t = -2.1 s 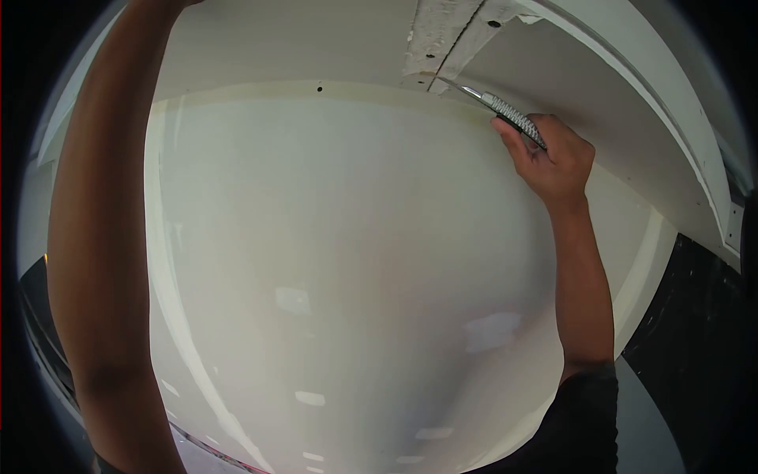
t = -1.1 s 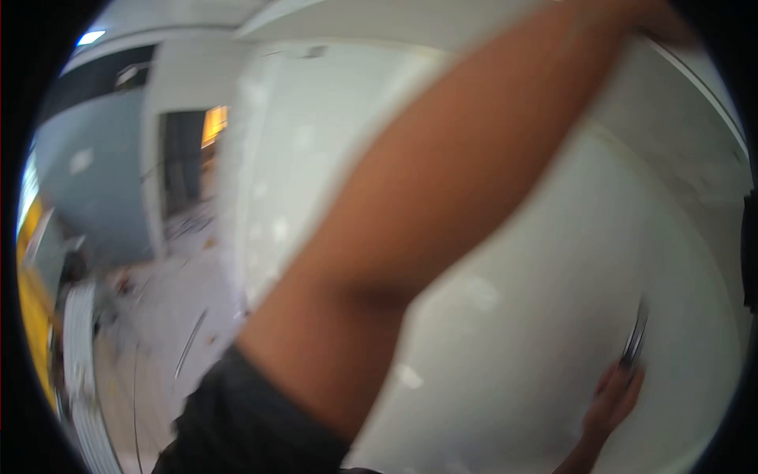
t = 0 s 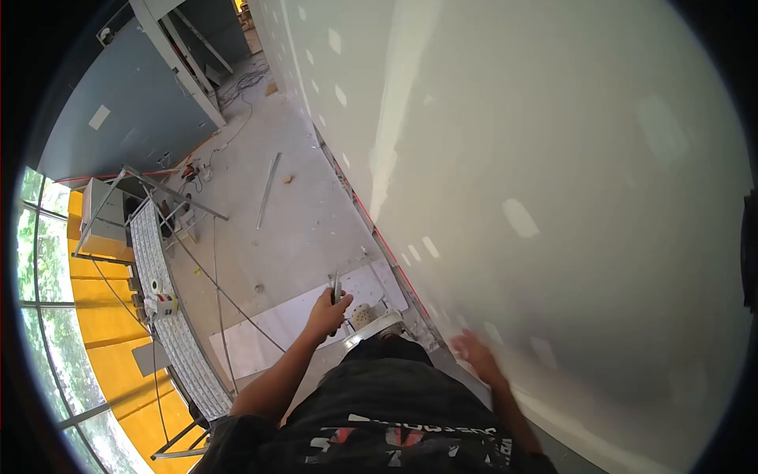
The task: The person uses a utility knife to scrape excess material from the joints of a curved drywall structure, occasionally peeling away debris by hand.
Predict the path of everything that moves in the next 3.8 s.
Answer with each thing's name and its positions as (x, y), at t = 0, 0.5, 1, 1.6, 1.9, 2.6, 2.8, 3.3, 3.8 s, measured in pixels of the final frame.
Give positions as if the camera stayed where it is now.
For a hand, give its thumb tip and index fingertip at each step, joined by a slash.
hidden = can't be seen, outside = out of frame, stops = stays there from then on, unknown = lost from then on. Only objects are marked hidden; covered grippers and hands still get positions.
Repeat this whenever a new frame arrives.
silver utility knife: (335, 293) (461, 216) hidden hidden hidden hidden hidden hidden hidden
left hand: (351, 296)/(343, 297) (460, 236)/(463, 213) unknown
right hand: (456, 360)/(453, 340) (498, 337)/(507, 326) (515, 365)/(527, 352) (543, 388)/(555, 382) (631, 442)/(634, 445) (656, 444)/(659, 447) (650, 441)/(653, 443) (650, 417)/(652, 419) (648, 403)/(650, 405)

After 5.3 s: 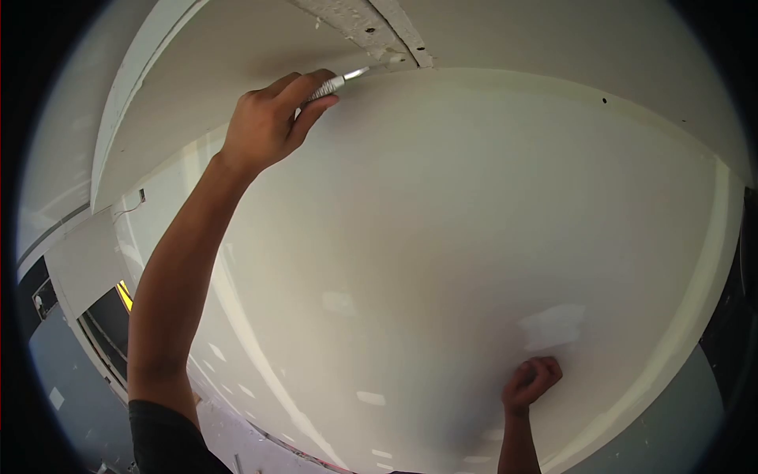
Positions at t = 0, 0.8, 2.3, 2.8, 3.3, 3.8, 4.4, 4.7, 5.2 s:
silver utility knife: (327, 88) (323, 74) (322, 75) (298, 98) (320, 77) (327, 84) (323, 82) (324, 82) (332, 88)
left hand: (332, 98)/(326, 77) (324, 85)/(321, 63) (327, 84)/(322, 64) (307, 105)/(303, 89) (325, 86)/(316, 67) (333, 93)/(327, 77) (329, 92)/(324, 75) (331, 89)/(323, 70) (342, 95)/(335, 83)

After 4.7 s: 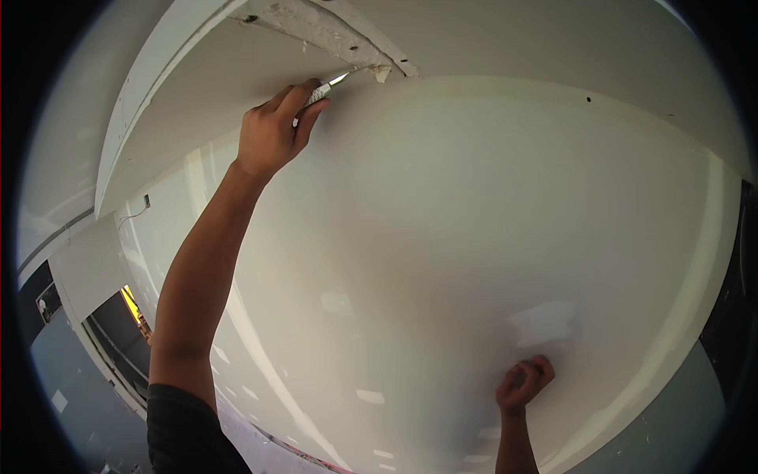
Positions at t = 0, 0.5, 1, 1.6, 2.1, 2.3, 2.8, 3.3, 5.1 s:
silver utility knife: (317, 95) (326, 99) (326, 91) (329, 89) (286, 129) (301, 98) (331, 86) (263, 137) (438, 126)
left hand: (324, 101)/(316, 84) (335, 106)/(329, 95) (330, 98)/(324, 82) (338, 96)/(329, 83) (290, 132)/(285, 117) (306, 108)/(302, 92) (332, 96)/(324, 82) (271, 148)/(267, 138) outside
right hand: (519, 369)/(523, 365) (521, 369)/(523, 366) (520, 369)/(521, 367) (520, 369)/(522, 365) (522, 372)/(523, 369) (520, 370)/(521, 367) (522, 370)/(523, 367) (522, 372)/(525, 368) (438, 140)/(436, 116)

